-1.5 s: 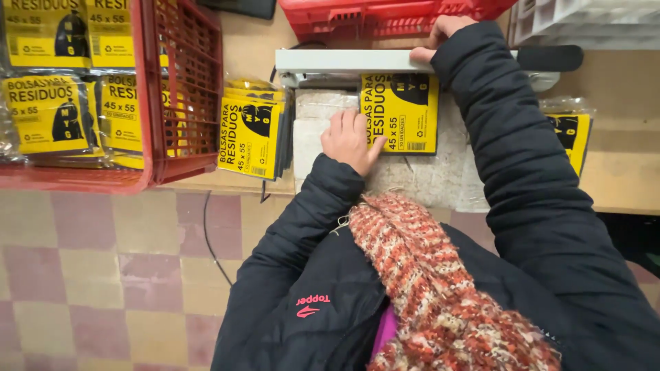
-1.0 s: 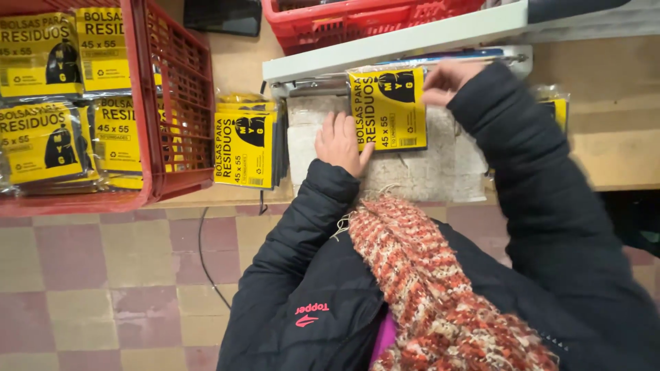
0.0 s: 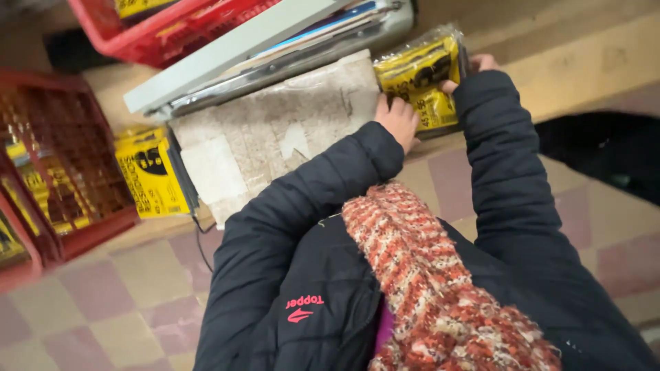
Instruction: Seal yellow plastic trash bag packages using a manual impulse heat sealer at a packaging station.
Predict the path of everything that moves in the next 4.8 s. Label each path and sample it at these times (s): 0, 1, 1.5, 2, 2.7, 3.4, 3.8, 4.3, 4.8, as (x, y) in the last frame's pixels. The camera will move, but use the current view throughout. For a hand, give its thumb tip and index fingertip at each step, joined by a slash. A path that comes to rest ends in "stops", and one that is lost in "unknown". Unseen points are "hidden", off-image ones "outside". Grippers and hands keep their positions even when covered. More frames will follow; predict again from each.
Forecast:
yellow trash bag package: (421, 82) (421, 103) (421, 103) (421, 103) (421, 103) (418, 93) (426, 105) (457, 111) (523, 36)
stack of yellow trash bag packages: (423, 89) (423, 89) (423, 89) (423, 89) (423, 89) (429, 91) (448, 99) (484, 106) outside
yellow trash bag package: (151, 177) (187, 169) (202, 160) (165, 179) (276, 137) (246, 137) stops
left hand: (420, 141)/(412, 114) (195, 161)/(161, 165) (181, 150)/(169, 154) (146, 193)/(138, 188) (294, 134)/(286, 123) (403, 131)/(399, 125) (406, 137)/(403, 128) (439, 99)/(426, 96) (500, 27)/outside
right hand: (444, 81)/(472, 56) (253, 171)/(244, 156) (245, 163)/(239, 146) (239, 158)/(225, 121) (399, 105)/(419, 77) (436, 89)/(469, 73) (438, 110)/(442, 85) (464, 123)/(449, 109) (521, 61)/(531, 25)

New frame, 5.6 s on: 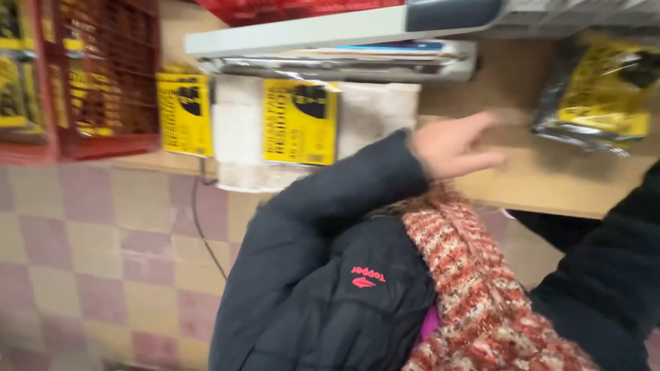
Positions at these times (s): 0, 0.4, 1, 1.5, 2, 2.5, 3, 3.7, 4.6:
grey heat sealer lever with black handle: (345, 27) (345, 27) (345, 27) (385, 37) (389, 68) (397, 70) (404, 69) (425, 70) (405, 52)
stack of yellow trash bag packages: (593, 114) (559, 103) stops
yellow trash bag package: (300, 122) (354, 130) (364, 117) (365, 113) (368, 114) (368, 114) (368, 114) (368, 114) (456, 134)
yellow trash bag package: (186, 115) (186, 115) (186, 115) (186, 115) (186, 115) (186, 115) (231, 118) (247, 109) (305, 144)
left hand: (491, 153)/(482, 125) (321, 97)/(308, 91) (335, 96)/(330, 96) (332, 91)/(326, 89) (323, 113)/(314, 120) (308, 144)/(302, 161) (271, 128)/(259, 129) (262, 123)/(254, 124) (292, 125)/(277, 119)

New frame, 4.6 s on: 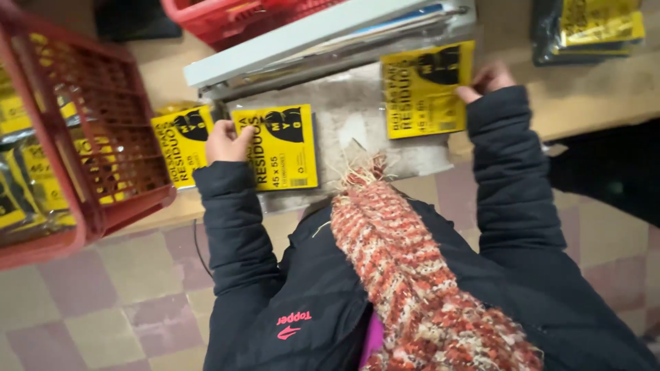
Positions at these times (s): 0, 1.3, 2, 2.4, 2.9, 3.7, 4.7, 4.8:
grey heat sealer lever with black handle: (351, 19) (351, 19) (351, 21) (351, 22) (357, 22) outside outside outside
yellow trash bag package: (426, 90) (466, 71) (466, 71) (466, 71) (466, 71) hidden hidden hidden
yellow trash bag package: (273, 147) (327, 89) (326, 82) (331, 80) (331, 80) (331, 80) (483, 91) (475, 94)
yellow trash bag package: (186, 144) (186, 144) (186, 144) (179, 131) (193, 120) (282, 126) (293, 117) (301, 118)
left hand: (253, 129)/(234, 127) (280, 68)/(273, 71) (283, 66)/(279, 73) (228, 114)/(215, 112) (207, 133)/(200, 133) (270, 112)/(238, 102) (270, 113)/(259, 103) (276, 112)/(265, 101)
right hand: (460, 84)/(478, 79) (360, 32)/(371, 23) unknown

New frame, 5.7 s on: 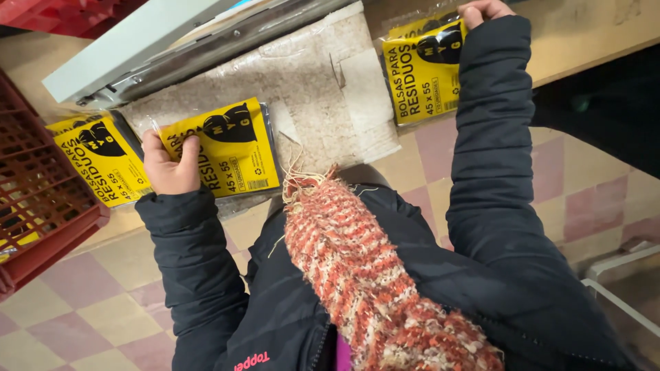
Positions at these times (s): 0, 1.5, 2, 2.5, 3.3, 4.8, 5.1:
grey heat sealer lever with black handle: (180, 8) (180, 8) (229, 42) (229, 35) (228, 53) outside outside
yellow trash bag package: (425, 70) (379, 139) (379, 139) (379, 139) (379, 139) hidden hidden
yellow trash bag package: (219, 149) (253, 99) (249, 110) (249, 110) (249, 110) (419, 65) (335, 132)
yellow trash bag package: (98, 160) (98, 160) (98, 160) (115, 161) (199, 168) (206, 170) (252, 137)
left hand: (193, 138)/(178, 131) (207, 67)/(199, 75) (205, 95)/(196, 108) (162, 158)/(139, 158) (193, 155)/(155, 149) (183, 169)/(167, 162) (213, 139)/(204, 131)
right hand: (468, 11)/(466, 12) (248, 43)/(257, 37) (230, 21)/(252, 0) (247, 18)/(265, 4) (243, 22)/outside (462, 51)/(478, 49) (320, 113)/(307, 78)

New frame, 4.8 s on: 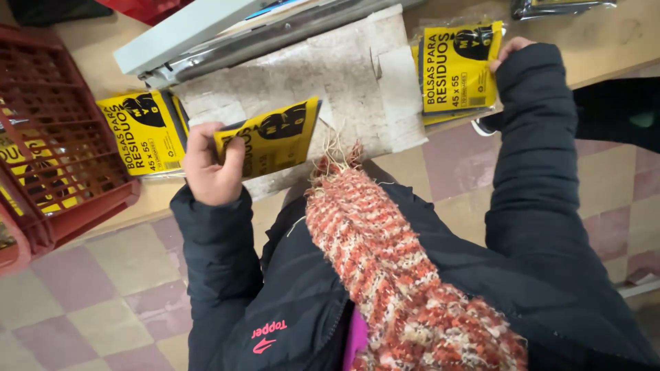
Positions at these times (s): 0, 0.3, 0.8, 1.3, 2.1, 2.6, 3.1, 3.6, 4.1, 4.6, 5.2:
grey heat sealer lever with black handle: (242, 5) (242, 5) (242, 5) outside (280, 16) (295, 10) (304, 17) outside stops
yellow trash bag package: (460, 68) (445, 84) (445, 84) (445, 84) (445, 84) (445, 84) (445, 84) (445, 84) hidden hidden hidden
yellow trash bag package: (268, 139) (309, 115) (302, 70) (303, 59) (313, 78) (313, 78) (313, 78) (324, 70) (453, 42) (452, 51) (452, 51)
yellow trash bag package: (142, 132) (142, 132) (142, 132) (142, 132) (149, 126) (208, 127) (257, 134) (245, 137) (245, 125) (295, 107) (292, 77)
left hand: (238, 141)/(225, 132) (267, 116)/(260, 108) (253, 42)/(241, 48) (252, 38)/(244, 44) (200, 132)/(183, 125) (248, 153)/(232, 125) (241, 116)/(206, 106) (225, 121)/(207, 112) (222, 116)/(211, 107) (250, 94)/(251, 90) (237, 50)/(227, 52)
right hand: (491, 64)/(507, 63) (370, 102)/(361, 68) (331, 15)/(344, 16) outside outside outside outside (358, 46)/(370, 35) (473, 44)/(492, 33) (338, 69)/(333, 59) (318, 9)/(324, 11)

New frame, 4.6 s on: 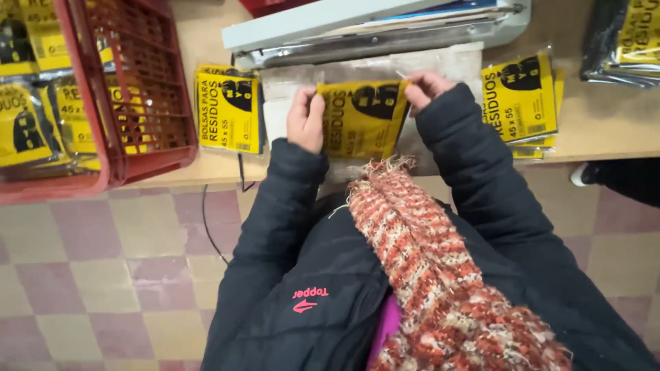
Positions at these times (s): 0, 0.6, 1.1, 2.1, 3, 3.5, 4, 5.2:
grey heat sealer lever with black handle: (387, 5) (387, 5) (387, 5) (389, 8) outside outside outside (437, 5)
yellow trash bag package: (361, 118) (359, 93) (362, 88) (372, 75) (372, 75) (456, 81) (558, 80) (558, 80)
yellow trash bag package: (228, 110) (228, 110) (228, 110) (227, 101) (232, 87) (302, 65) (395, 103) (386, 77)
left hand: (321, 99)/(323, 96) (315, 60)/(306, 59) (317, 49)/(309, 50) (224, 106)/(192, 94) (214, 88)/(202, 76) (259, 80)/(255, 75) (348, 104)/(348, 102) (304, 69)/(291, 74)
right hand: (406, 93)/(402, 84) (396, 39)/(401, 41) (390, 32)/(404, 39) (372, 13)/(397, 7) (413, 29)/(421, 26) (475, 85)/(493, 77) (448, 98)/(446, 69) outside

